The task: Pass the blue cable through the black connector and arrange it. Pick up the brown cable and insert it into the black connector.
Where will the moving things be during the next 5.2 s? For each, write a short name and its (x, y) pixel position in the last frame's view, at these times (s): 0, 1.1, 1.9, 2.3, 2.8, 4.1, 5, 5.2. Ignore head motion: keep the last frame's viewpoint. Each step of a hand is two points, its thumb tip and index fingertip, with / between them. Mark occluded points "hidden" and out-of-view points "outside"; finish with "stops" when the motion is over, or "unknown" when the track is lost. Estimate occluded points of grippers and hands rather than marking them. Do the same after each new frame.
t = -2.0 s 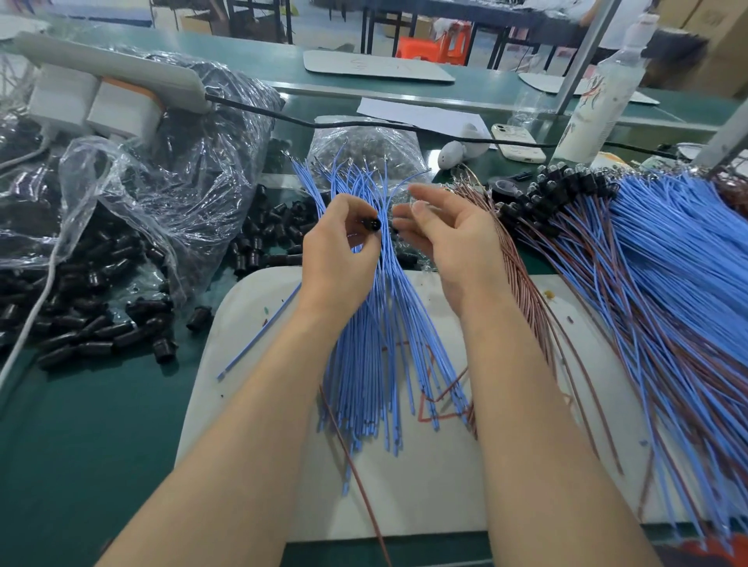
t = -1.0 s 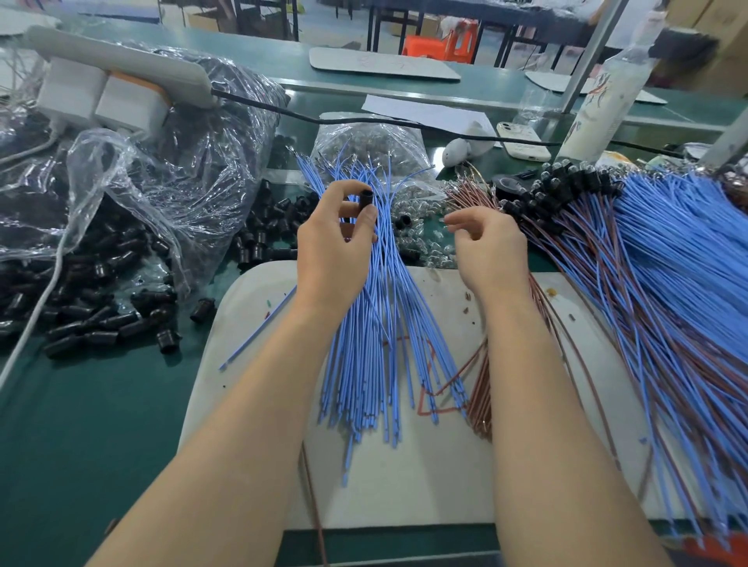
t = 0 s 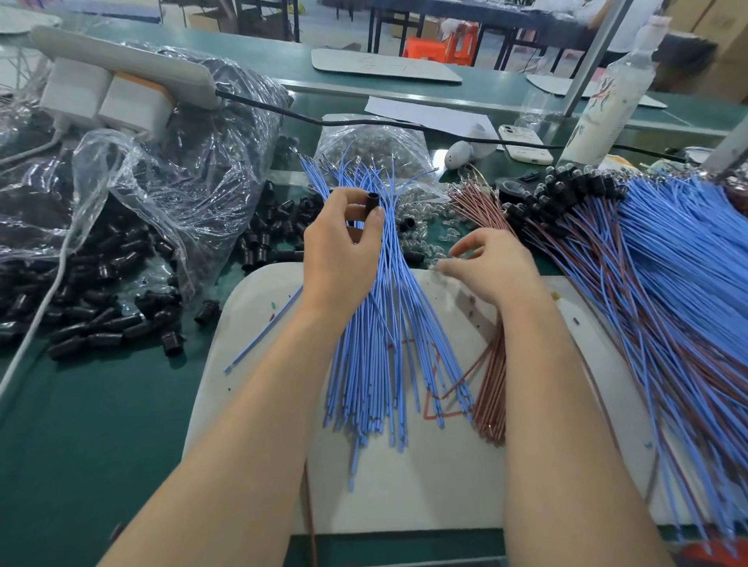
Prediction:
black connector: (373, 202) (377, 208) (379, 213) (386, 212) (395, 208) (376, 213) (397, 234) (398, 235)
blue cable: (268, 327) (270, 325) (271, 325) (271, 325) (268, 328) (266, 330) (247, 348) (248, 348)
brown cable: (310, 503) (311, 498) (313, 499) (317, 489) (309, 524) (334, 485) (297, 540) (297, 541)
left hand: (378, 204)/(375, 198) (380, 214)/(382, 200) (379, 219)/(383, 205) (385, 223)/(390, 206) (375, 230)/(383, 219) (364, 215)/(365, 220) (390, 235)/(395, 231) (392, 236)/(397, 231)
right hand: (438, 260)/(448, 252) (426, 242)/(425, 231) (426, 249)/(428, 240) (424, 200)/(423, 184) (387, 207)/(397, 215) (397, 203)/(390, 199) (410, 229)/(407, 224) (409, 229)/(405, 223)

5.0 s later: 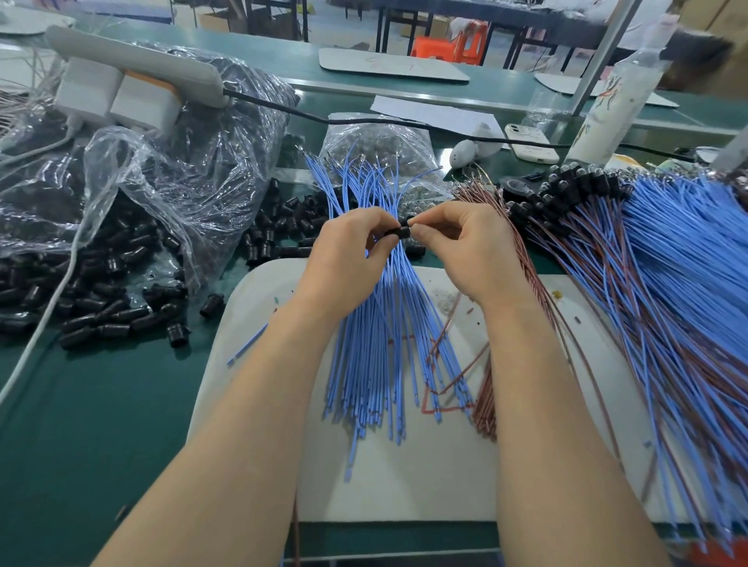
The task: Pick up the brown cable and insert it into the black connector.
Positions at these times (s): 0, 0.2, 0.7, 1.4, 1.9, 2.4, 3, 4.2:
black connector: (399, 231) (400, 232) (377, 218) (395, 211) (392, 207) (378, 211) (390, 226) (373, 214)
blue cable: (250, 341) (250, 341) (251, 341) (266, 323) (267, 322) (265, 326) (258, 319) (255, 323)
brown cable: (296, 528) (295, 530) (296, 526) (321, 486) (308, 516) (307, 512) (297, 526) (300, 504)
left hand: (391, 232)/(397, 228) (393, 233)/(399, 229) (377, 226)/(382, 214) (379, 229)/(383, 199) (374, 225)/(382, 224) (372, 217)/(374, 220) (384, 234)/(391, 222) (371, 225)/(382, 207)
right hand: (411, 227)/(408, 222) (410, 226)/(406, 220) (439, 193)/(435, 196) (381, 210)/(387, 203) (375, 206)/(387, 210) (401, 204)/(399, 195) (408, 214)/(398, 206) (404, 201)/(405, 206)

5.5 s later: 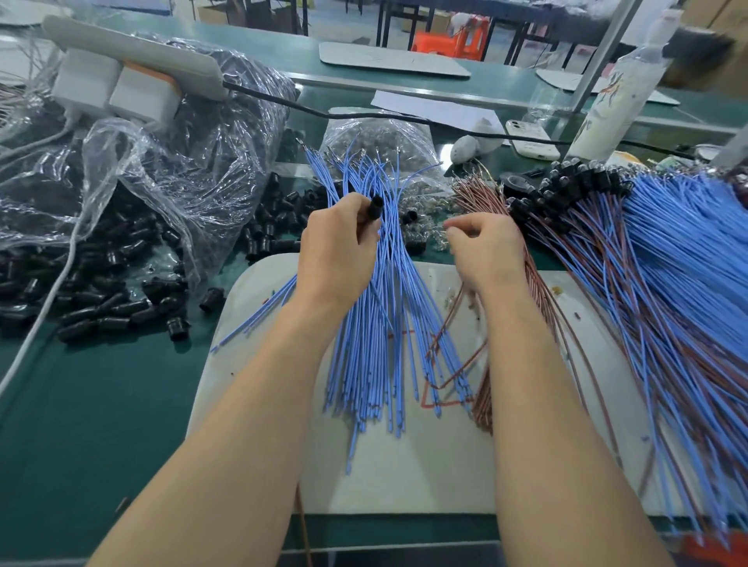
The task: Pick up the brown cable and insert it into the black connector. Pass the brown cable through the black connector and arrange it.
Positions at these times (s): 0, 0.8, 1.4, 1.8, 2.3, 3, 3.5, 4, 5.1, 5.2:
black connector: (374, 208) (383, 215) (383, 217) (383, 217) (381, 217) (377, 212) (375, 214) (389, 224) (373, 212) (374, 208)
left hand: (371, 216)/(369, 212) (378, 223)/(379, 218) (377, 225)/(379, 223) (378, 225)/(380, 223) (378, 225)/(381, 220) (374, 220)/(374, 217) (364, 222)/(374, 219) (390, 231)/(396, 220) (375, 219)/(377, 206) (375, 217)/(376, 203)
right hand: (453, 228)/(439, 220) (449, 240)/(447, 236) (447, 228)/(436, 218) (448, 236)/(439, 219) (443, 247)/(441, 238) (425, 191)/(422, 185) (394, 206)/(390, 200) (405, 216)/(401, 210) (418, 199)/(419, 201) (408, 203)/(411, 200)

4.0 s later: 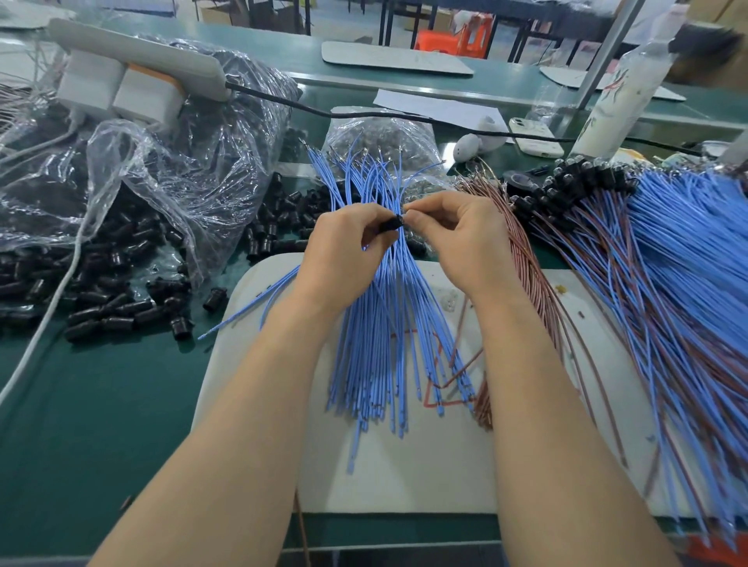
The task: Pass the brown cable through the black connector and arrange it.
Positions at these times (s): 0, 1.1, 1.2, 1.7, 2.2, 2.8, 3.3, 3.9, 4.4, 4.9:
black connector: (390, 223) (375, 211) (375, 208) (384, 209) (390, 222) (380, 202) (359, 117) (371, 110) (365, 113) (373, 135)
blue cable: (255, 302) (254, 302) (254, 304) (255, 302) (258, 299) (253, 302) (202, 345) hidden hidden (179, 348)
brown cable: (302, 524) (297, 518) (299, 511) (306, 508) (313, 508) (293, 530) (335, 268) (331, 267) (329, 266) (344, 272)
left hand: (391, 230)/(397, 219) (377, 218)/(378, 206) (376, 216)/(378, 202) (378, 221)/(391, 208) (387, 226)/(397, 214) (384, 204)/(382, 195) (363, 108)/(371, 131) (371, 105)/(379, 126) (365, 109)/(375, 124) (374, 127)/(382, 148)
right hand: (407, 215)/(403, 209) (420, 198)/(420, 200) (410, 203)/(412, 199) (402, 201)/(393, 198) (406, 212)/(398, 207) (458, 216)/(453, 208) (433, 192)/(416, 194) (386, 166)/(410, 164) (404, 178)/(395, 189) (430, 196)/(393, 186)

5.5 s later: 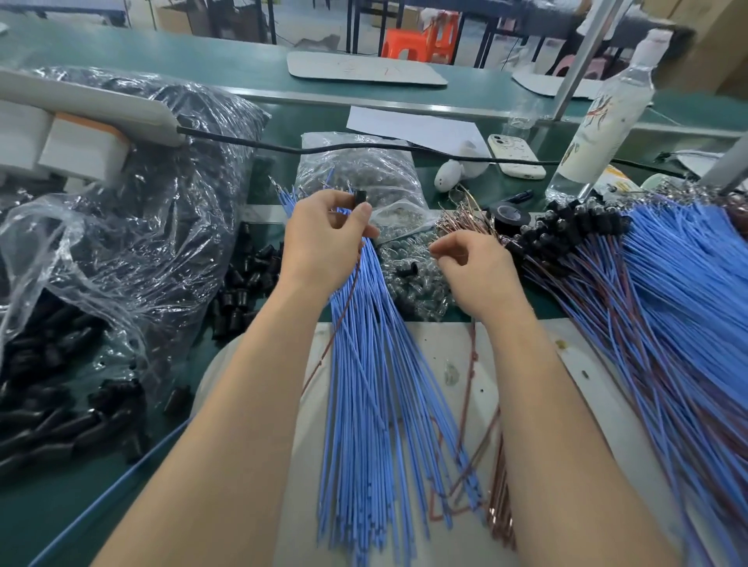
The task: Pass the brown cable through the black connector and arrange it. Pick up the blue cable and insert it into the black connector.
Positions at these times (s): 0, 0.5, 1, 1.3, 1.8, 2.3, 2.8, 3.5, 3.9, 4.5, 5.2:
black connector: (360, 199) (344, 243) (326, 250) (349, 261) (352, 265) (364, 277) (354, 253) (355, 262) (360, 267) (359, 266) (365, 269)
blue cable: (129, 472) (147, 472) (135, 466) (147, 453) (142, 452) (140, 461) (131, 456) (129, 459) (135, 451) stops
brown cable: (326, 350) outside outside outside outside outside stops
left hand: (366, 198)/(364, 197) (351, 253)/(355, 239) (334, 256)/(334, 245) (353, 270)/(356, 253) (358, 274)/(361, 254) (364, 287)/(374, 267) (345, 274)/(351, 264) (353, 277)/(357, 280) (353, 284)/(359, 281) (360, 277)/(353, 276) (354, 284)/(356, 282)
right hand: (447, 255)/(427, 247) (463, 271)/(442, 250) (420, 280)/(421, 264) (437, 269)/(426, 259) (408, 270)/(405, 259) (368, 271)/(368, 264) (457, 268)/(443, 254) (413, 303)/(410, 301) (455, 276)/(450, 275) (440, 300)/(435, 279) (397, 273)/(403, 265)

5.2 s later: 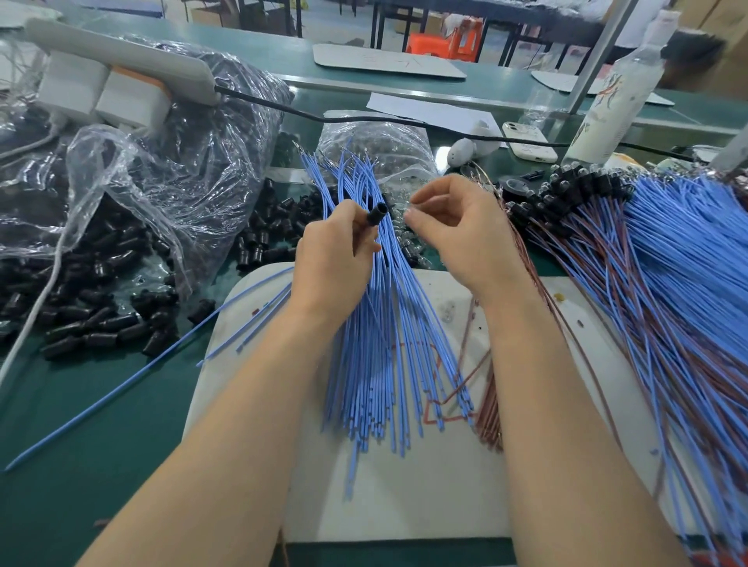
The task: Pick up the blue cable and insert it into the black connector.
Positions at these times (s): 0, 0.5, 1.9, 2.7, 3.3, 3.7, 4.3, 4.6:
black connector: (376, 214) (372, 212) (390, 231) (364, 213) (373, 220) (382, 231) (384, 236) (393, 230)
left hand: (366, 227)/(368, 226) (362, 217)/(366, 217) (392, 236)/(393, 228) (367, 220)/(364, 210) (370, 228)/(377, 216) (381, 234)/(387, 221) (389, 237)/(389, 229) (398, 233)/(396, 229)
right hand: (406, 214)/(412, 203) (400, 199)/(394, 191) (408, 221)/(401, 212) (398, 204)/(386, 195) (391, 210)/(388, 212) (397, 218)/(395, 220) (401, 216)/(390, 220) (403, 213)/(395, 221)

